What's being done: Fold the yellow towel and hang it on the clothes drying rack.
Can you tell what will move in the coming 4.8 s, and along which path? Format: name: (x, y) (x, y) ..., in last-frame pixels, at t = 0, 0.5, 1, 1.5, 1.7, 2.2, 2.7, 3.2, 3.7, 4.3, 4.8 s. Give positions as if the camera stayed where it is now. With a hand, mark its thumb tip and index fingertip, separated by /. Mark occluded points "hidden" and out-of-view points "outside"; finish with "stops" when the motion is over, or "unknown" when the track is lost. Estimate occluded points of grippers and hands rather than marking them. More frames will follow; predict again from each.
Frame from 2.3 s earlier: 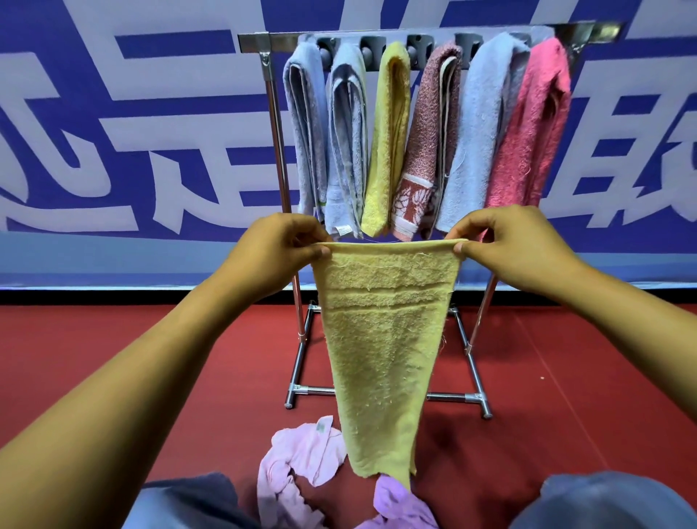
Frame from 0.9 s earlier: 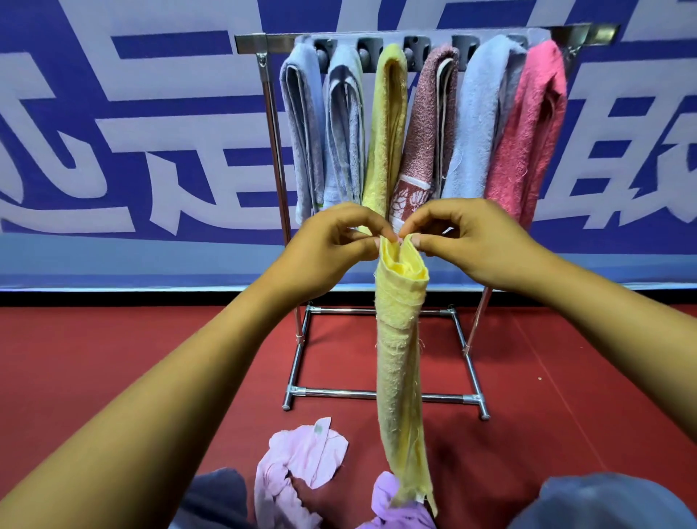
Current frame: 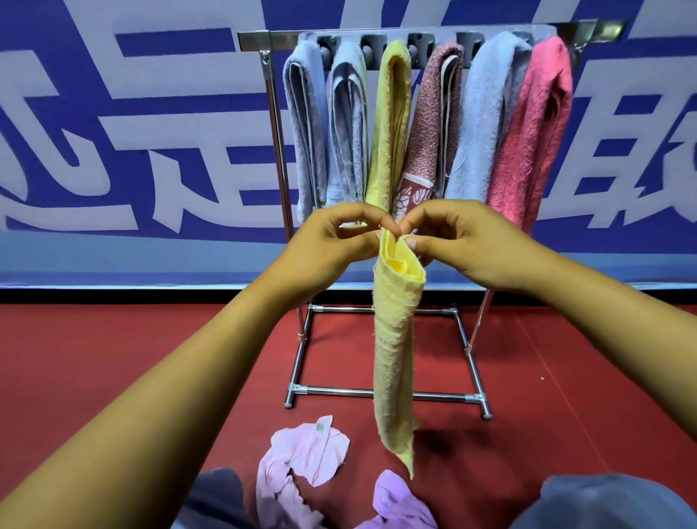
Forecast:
yellow towel: (395, 354) (403, 365) (395, 364) (401, 353) (408, 364) (398, 375) (391, 360) (391, 364) (394, 371) (390, 351) (386, 357)
left hand: (385, 236)/(397, 231) (402, 233)/(392, 234) (391, 262)/(394, 256) (369, 286)/(376, 277) (369, 297)/(376, 287) (374, 266)/(412, 271) (370, 266)/(407, 276) (358, 266)/(375, 257) (377, 262)/(360, 275) (382, 257)/(353, 258) (374, 245)/(375, 236)
right hand: (401, 245)/(395, 241) (411, 246)/(406, 243) (415, 262)/(408, 259) (416, 269)/(410, 265) (416, 270)/(410, 265) (424, 267)/(419, 264) (417, 267)/(414, 262) (417, 266)/(415, 261) (422, 261)/(421, 260) (426, 246)/(424, 233) (418, 243)/(410, 230)

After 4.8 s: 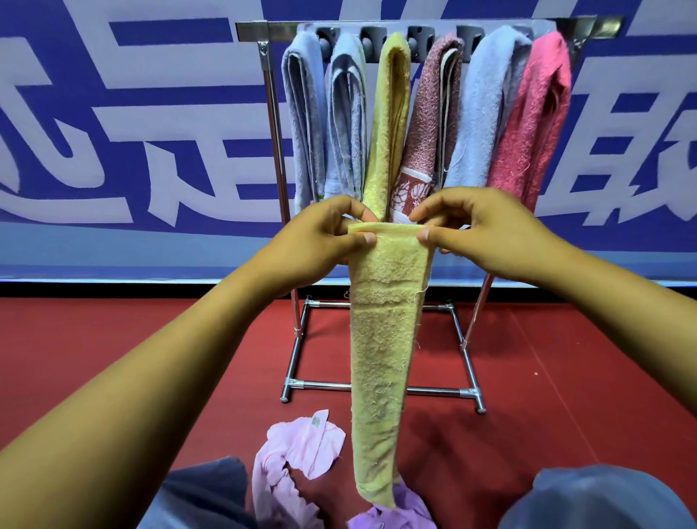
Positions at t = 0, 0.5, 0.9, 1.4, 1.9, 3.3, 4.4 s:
yellow towel: (383, 349) (377, 343) (382, 325) (397, 320) (392, 310) (409, 302) (413, 298)
left hand: (372, 237)/(373, 228) (372, 236)/(372, 218) (388, 268)/(404, 270) (398, 230)/(417, 239) (390, 224)/(403, 234) (395, 239)/(409, 249) (401, 245)/(412, 249)
right hand: (417, 235)/(408, 223) (386, 236)/(390, 242) (388, 209)/(387, 215) (420, 260)/(407, 264) (410, 279)/(403, 291) (425, 270)/(419, 280) (428, 278)/(427, 283)

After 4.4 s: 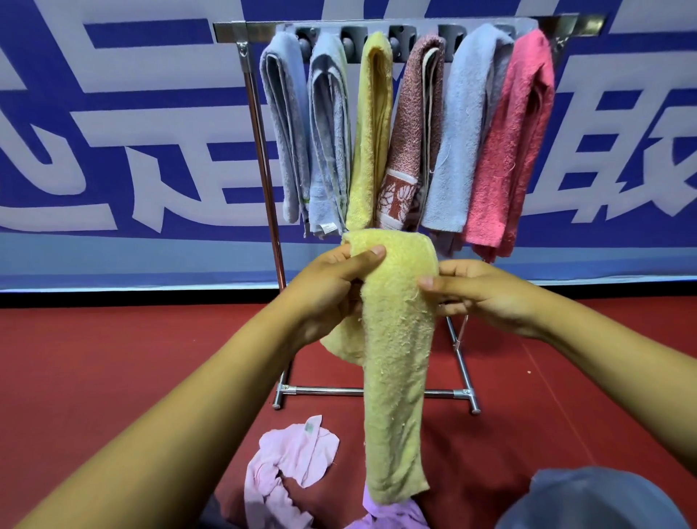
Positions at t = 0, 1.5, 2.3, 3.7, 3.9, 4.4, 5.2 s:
yellow towel: (396, 305) (392, 301) (386, 299) (379, 258) (371, 255) (365, 247) (367, 258)
left hand: (383, 251)/(395, 255) (384, 277)/(398, 269) (377, 261)/(384, 253) (358, 290)/(370, 282) (378, 298)/(363, 285) (363, 279)/(346, 283) (341, 309)/(345, 298)
right hand: (412, 285)/(411, 290) (407, 250)/(396, 247) (399, 270)/(392, 234) (395, 240)/(387, 222) (388, 240)/(380, 223) (382, 239)/(376, 228) (378, 247)/(379, 224)

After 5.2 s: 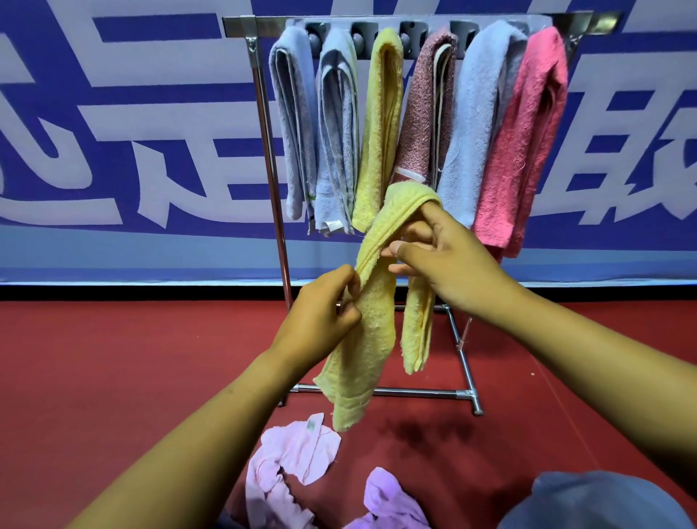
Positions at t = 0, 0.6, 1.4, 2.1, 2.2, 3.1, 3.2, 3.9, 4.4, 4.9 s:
yellow towel: (376, 256) (377, 241) (394, 243) (400, 237) (400, 240) (397, 283) (396, 277) (387, 270) (377, 260) (371, 243)
left hand: (348, 307)/(353, 297) (353, 325)/(352, 309) (356, 345)/(363, 328) (380, 386)/(388, 364) (383, 334)/(379, 315) (386, 217)/(411, 222) (385, 213)/(408, 218) (379, 206)/(390, 193) (365, 190)/(375, 178) (366, 174)/(377, 161)
right hand: (388, 245)/(389, 222) (401, 202)/(401, 186) (423, 198)/(427, 176) (408, 211)/(421, 177) (411, 209)/(419, 177) (430, 215)/(433, 220) (435, 225)/(418, 234) (410, 283)/(422, 280) (399, 296)/(428, 293) (388, 323)/(391, 317)

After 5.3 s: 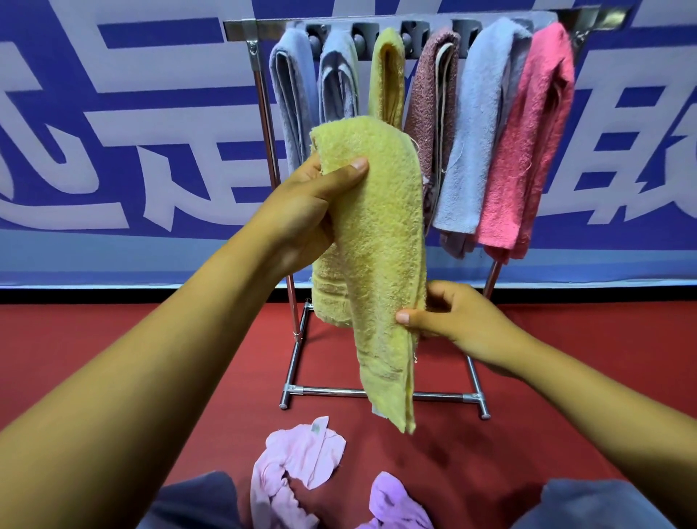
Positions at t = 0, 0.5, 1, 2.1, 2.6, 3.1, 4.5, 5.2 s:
yellow towel: (376, 245) (376, 238) (375, 229) (371, 239) (378, 253) (400, 289) (387, 296) (323, 232)
left hand: (368, 166)/(375, 149) (363, 149)/(370, 135) (363, 144)/(370, 130) (351, 151)/(357, 138) (367, 183)/(385, 181) (376, 257)/(388, 242) (387, 244)/(404, 250) (298, 181)/(306, 196)
right hand: (396, 320)/(395, 308) (397, 350)/(404, 340) (413, 357)/(402, 329) (417, 377)/(417, 376) (404, 253)/(391, 241) (417, 233)/(408, 222) (419, 232)/(404, 220) (345, 214)/(349, 219)

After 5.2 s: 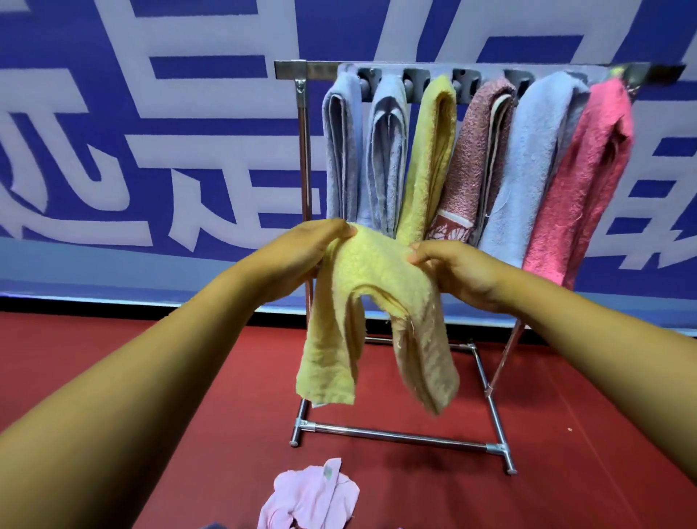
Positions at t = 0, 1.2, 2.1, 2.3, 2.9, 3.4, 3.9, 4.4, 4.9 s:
yellow towel: (376, 278) (330, 136) hidden hidden (360, 160) (350, 166) (353, 162) (354, 206) hidden
left hand: (353, 225)/(359, 239) (291, 74)/(299, 90) unknown
right hand: (401, 262)/(406, 267) (347, 90)/(335, 87) unknown

